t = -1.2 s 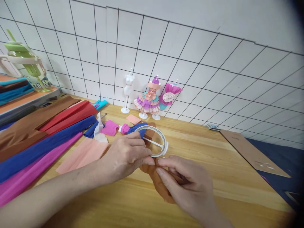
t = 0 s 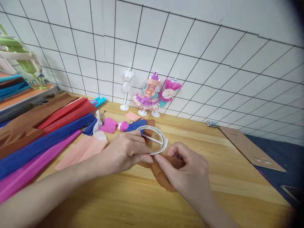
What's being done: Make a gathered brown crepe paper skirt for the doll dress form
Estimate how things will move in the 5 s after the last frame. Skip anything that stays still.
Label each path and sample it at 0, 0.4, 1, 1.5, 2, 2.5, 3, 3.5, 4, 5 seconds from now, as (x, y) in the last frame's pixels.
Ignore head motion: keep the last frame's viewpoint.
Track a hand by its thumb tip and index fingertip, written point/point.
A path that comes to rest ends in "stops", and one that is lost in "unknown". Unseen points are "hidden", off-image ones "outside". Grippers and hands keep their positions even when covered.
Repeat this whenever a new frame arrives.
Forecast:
gathered brown crepe paper: (161, 173) (149, 178) (148, 179) (148, 176) (153, 170) (153, 174) (154, 173) (153, 173) stops
thin white tape roll: (151, 140) (149, 152) (148, 153) (149, 149) (145, 140) (146, 141) (147, 142) (146, 142) (146, 141) (149, 144)
right hand: (160, 153)/(169, 161) (154, 158)/(159, 164) (152, 158)/(154, 165) (157, 159)/(155, 157) (159, 154)/(161, 159) (155, 159)/(154, 166) (159, 157)/(163, 165) (155, 156)/(164, 167) (161, 158)/(165, 164) (157, 157)/(167, 162)

